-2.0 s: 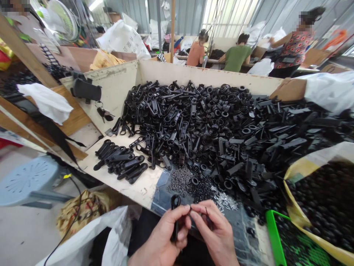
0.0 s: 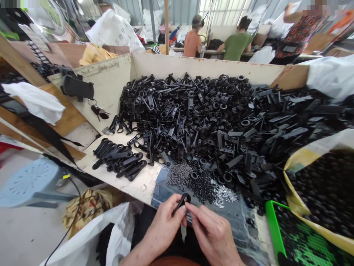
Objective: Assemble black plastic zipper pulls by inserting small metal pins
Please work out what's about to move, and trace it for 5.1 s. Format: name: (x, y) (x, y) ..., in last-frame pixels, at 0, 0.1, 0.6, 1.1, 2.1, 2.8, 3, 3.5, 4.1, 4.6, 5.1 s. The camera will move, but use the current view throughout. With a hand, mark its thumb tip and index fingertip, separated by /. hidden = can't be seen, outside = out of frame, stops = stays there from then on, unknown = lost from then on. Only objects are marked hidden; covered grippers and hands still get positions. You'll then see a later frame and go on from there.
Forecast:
black plastic ring-ended pull: (180, 205) (178, 203) (177, 203) (176, 202) (175, 201) (175, 201) (177, 203) (161, 186) (176, 209) (182, 202) (166, 192)
thin metal needle tool: hidden hidden (187, 208) (184, 206) (183, 204) (179, 204) hidden hidden hidden (200, 193) (226, 129)
left hand: (190, 204)/(188, 208) (188, 202)/(187, 205) (185, 200)/(185, 201) (185, 199)/(184, 203) (183, 200)/(182, 200) (182, 200)/(180, 201) (184, 203)/(183, 203) (171, 185)/(168, 184) (181, 204)/(184, 193) (188, 211)/(180, 191) (171, 192)/(169, 180)
right hand: (195, 214)/(184, 205) (194, 215)/(185, 203) (198, 217)/(183, 204) (205, 221)/(187, 204) (200, 221)/(186, 202) (196, 218)/(184, 202) (191, 216)/(184, 213) (208, 232)/(192, 211) (187, 199)/(182, 189) (184, 202)/(182, 189) (220, 132)/(220, 129)

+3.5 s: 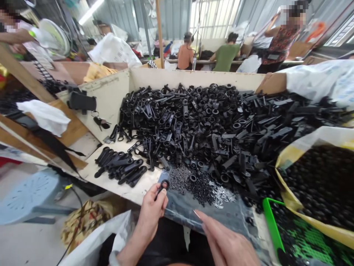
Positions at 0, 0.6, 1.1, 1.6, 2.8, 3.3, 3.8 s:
black plastic ring-ended pull: (161, 190) (176, 211) (182, 204) (166, 195) hidden hidden (182, 199)
thin metal needle tool: hidden hidden (198, 194) (219, 133) hidden hidden hidden
left hand: (170, 189)/(168, 188) (181, 205)/(183, 195) (187, 212)/(179, 194) (171, 194)/(169, 184) unknown
right hand: (208, 232)/(192, 213) (186, 200)/(182, 192) (183, 203)/(181, 191) (214, 136)/(213, 133) unknown

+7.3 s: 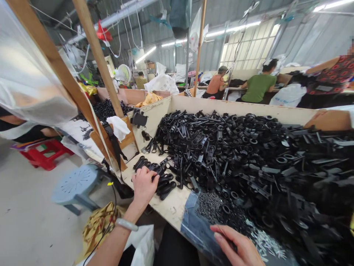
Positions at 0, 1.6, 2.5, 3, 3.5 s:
black plastic ring-ended pull: hidden hidden (195, 238) (203, 255) outside
black plastic clip half: hidden hidden hidden (228, 263) outside

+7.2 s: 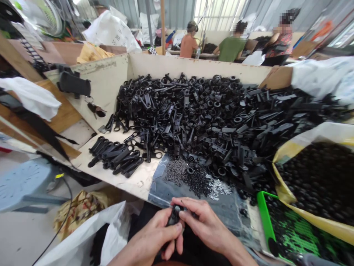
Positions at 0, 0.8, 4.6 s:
black plastic ring-ended pull: (174, 219) (155, 194) (166, 191)
thin metal needle tool: (164, 201) (198, 153) hidden
left hand: (185, 220)/(184, 214) (167, 186)/(163, 190) (178, 184)/(176, 195)
right hand: (180, 211)/(169, 202) (197, 158)/(193, 160) unknown

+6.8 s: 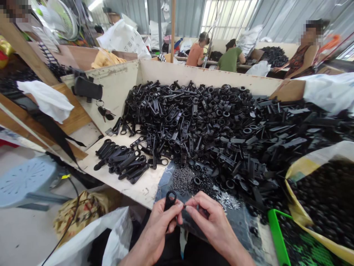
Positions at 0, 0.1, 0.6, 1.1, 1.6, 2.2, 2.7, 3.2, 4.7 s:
black plastic ring-ended pull: (169, 205) (170, 205) (174, 210) (174, 211) (178, 209) (187, 216) (188, 216) (186, 212) (182, 207)
thin metal needle tool: (195, 199) (195, 200) (197, 203) hidden hidden hidden hidden hidden (190, 212)
left hand: (184, 200)/(182, 208) (185, 201)/(181, 209) (189, 208)/(185, 215) (189, 209)/(186, 215) (192, 206)/(189, 215) (196, 231)/(195, 219) (198, 229)/(201, 218) (190, 226)/(196, 213) (191, 206)/(192, 206)
right hand: (188, 205)/(185, 212) (188, 205)/(185, 212) (190, 207)/(187, 216) (191, 216)/(190, 216) (193, 212)/(190, 215) (200, 213)/(198, 216) (197, 212)/(193, 211) (195, 212)/(192, 220) (203, 221)/(189, 218)

